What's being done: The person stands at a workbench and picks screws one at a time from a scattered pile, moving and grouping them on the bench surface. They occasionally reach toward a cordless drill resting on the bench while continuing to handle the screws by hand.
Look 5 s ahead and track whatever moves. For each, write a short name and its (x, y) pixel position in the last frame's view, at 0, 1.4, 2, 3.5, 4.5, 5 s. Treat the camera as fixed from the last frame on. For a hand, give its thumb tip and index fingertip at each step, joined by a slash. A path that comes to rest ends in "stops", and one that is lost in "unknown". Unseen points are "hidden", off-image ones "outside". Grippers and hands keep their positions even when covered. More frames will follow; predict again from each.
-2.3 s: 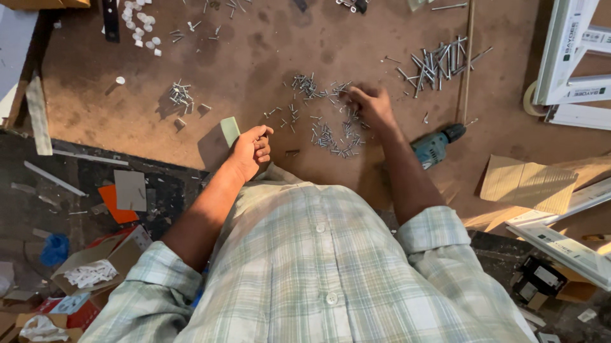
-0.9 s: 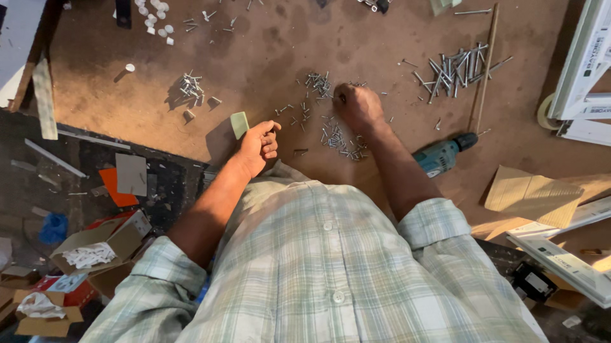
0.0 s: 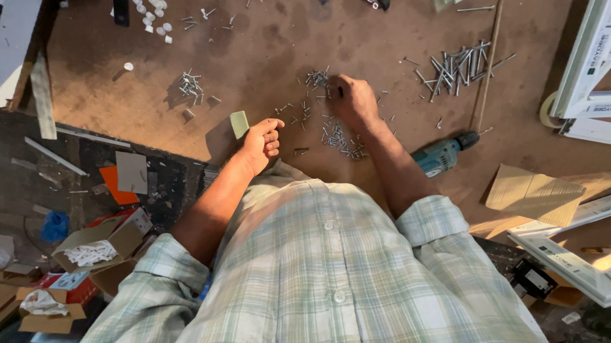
bunch of short silver screws: (318, 80) (318, 80) (318, 80) (283, 66) (284, 81) hidden
small bunch of silver screws: hidden hidden (367, 85) (371, 102) (362, 112) (372, 108)
left hand: (274, 122)/(278, 126) (280, 111)/(283, 117) (294, 102)/(295, 98) (296, 55)/(288, 50) (297, 58)/(298, 69) (308, 81)/(306, 75)
right hand: (332, 87)/(330, 84) (362, 71)/(363, 66) (361, 70)/(355, 78) (360, 95)/(355, 87) (353, 104)/(350, 98) (350, 64)/(345, 57)

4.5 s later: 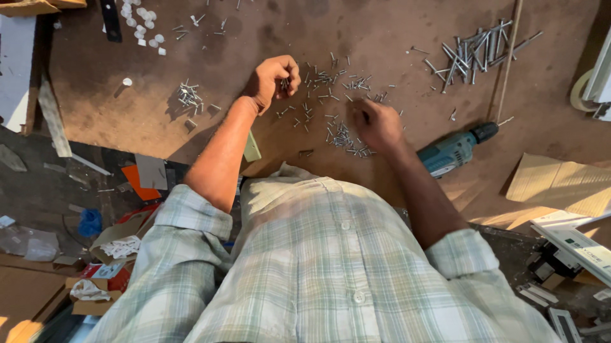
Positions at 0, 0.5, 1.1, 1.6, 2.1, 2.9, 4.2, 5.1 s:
bunch of short silver screws: (284, 84) hidden hidden (287, 101) (295, 130) (307, 176) (190, 111) hidden
small bunch of silver screws: (366, 117) (375, 112) (387, 106) (389, 103) (390, 99) hidden hidden hidden
left hand: (292, 67)/(295, 77) (307, 86)/(305, 79) (320, 78)/(318, 73) (295, 86)/(297, 94) (287, 117)/(293, 127) (318, 148)/(325, 159) (214, 129)/(190, 116) (223, 222)/(219, 220)
right hand: (355, 110)/(351, 103) (349, 68)/(343, 60) (376, 98)/(372, 92) (326, 49)/(333, 47) (399, 79)/(388, 91) (316, 192)/(308, 180) (373, 194)/(372, 191) (336, 74)/(334, 69)

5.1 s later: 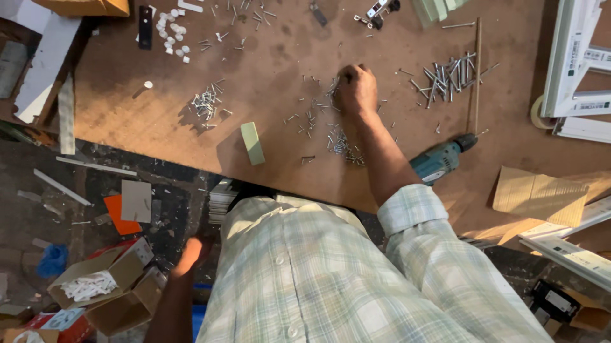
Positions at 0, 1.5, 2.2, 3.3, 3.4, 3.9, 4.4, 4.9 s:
left hand: (219, 229)/(213, 229) (276, 145)/(276, 146) (313, 101)/(322, 95) (299, 190)/(300, 186) (297, 188)/(298, 185) (297, 185)/(297, 181) (290, 186)/(290, 182) (292, 183)/(292, 180)
right hand: (341, 75)/(339, 72) (370, 174)/(371, 170) (394, 234)/(396, 232) (373, 156)/(375, 150) (371, 157)/(373, 150) (372, 141)/(367, 140) (359, 142)/(354, 135) (359, 141)/(361, 138)

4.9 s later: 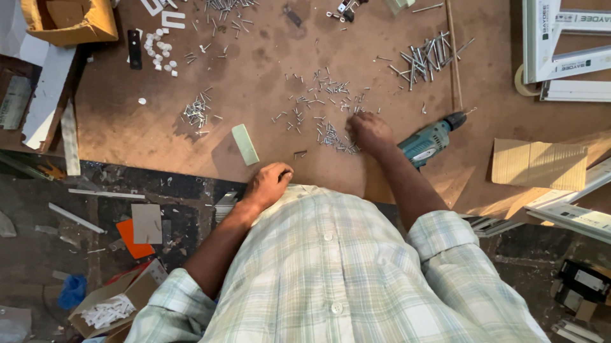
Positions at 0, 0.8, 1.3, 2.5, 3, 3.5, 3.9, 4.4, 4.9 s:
left hand: (288, 174)/(289, 171) (309, 149)/(314, 149) (289, 159)/(296, 160) (282, 153)/(286, 162) (285, 150)/(293, 156) (300, 142)/(296, 142) (313, 137)/(309, 136) (314, 137)/(311, 135) (282, 176)/(284, 182)
right hand: (349, 126)/(351, 124) (338, 158)/(342, 155) (329, 121)/(334, 122) (331, 127)/(331, 122) (325, 128)/(328, 129) (365, 166)/(372, 167) (380, 191)/(384, 197) (363, 185)/(362, 181) (351, 134)/(350, 131)

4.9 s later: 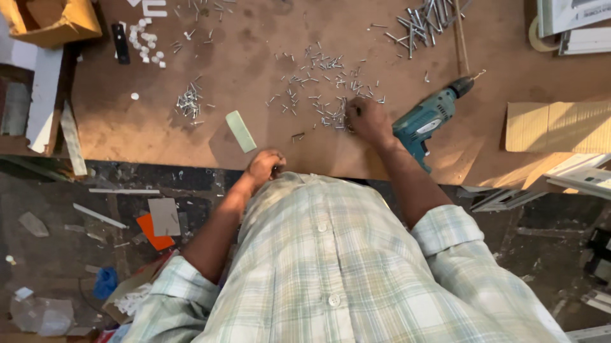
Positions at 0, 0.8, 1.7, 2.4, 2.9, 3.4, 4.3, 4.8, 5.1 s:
bunch of short silver screws: hidden hidden (287, 162) (295, 150) (288, 154) (289, 153) (288, 157) (288, 152) (290, 148)
left hand: (281, 159)/(284, 166) (277, 153)/(276, 162) (292, 143)/(289, 156) (297, 130)/(300, 141) (290, 138)/(292, 148) (287, 138)/(297, 143) (290, 140)/(291, 150) (289, 136)/(292, 146) (290, 131)/(298, 139)
right hand: (350, 110)/(349, 107) (332, 103)/(330, 105) (346, 112)/(341, 106) (352, 112)/(352, 108) (345, 120)/(343, 115) (327, 126)/(332, 119) (347, 122)/(346, 123) (346, 117)/(346, 113) (348, 108)/(346, 105)

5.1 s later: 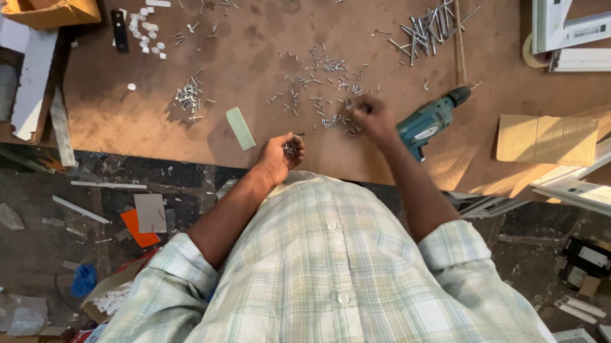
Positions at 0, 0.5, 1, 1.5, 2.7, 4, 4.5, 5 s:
bunch of short silver screws: (290, 149) (283, 156) (284, 158) (277, 160) (191, 97) hidden hidden hidden
left hand: (290, 131)/(299, 139) (285, 141)/(288, 149) (287, 142)/(290, 150) (279, 144)/(285, 145) (203, 103)/(205, 102) (292, 146)/(291, 142) (305, 131)/(303, 126) (319, 113)/(325, 112)
right hand: (350, 112)/(349, 109) (363, 137)/(363, 135) (353, 131)/(357, 129) (358, 132)/(357, 132) (368, 115)/(348, 124) (396, 123)/(400, 119) (378, 124)/(382, 128) (411, 119)/(397, 128)

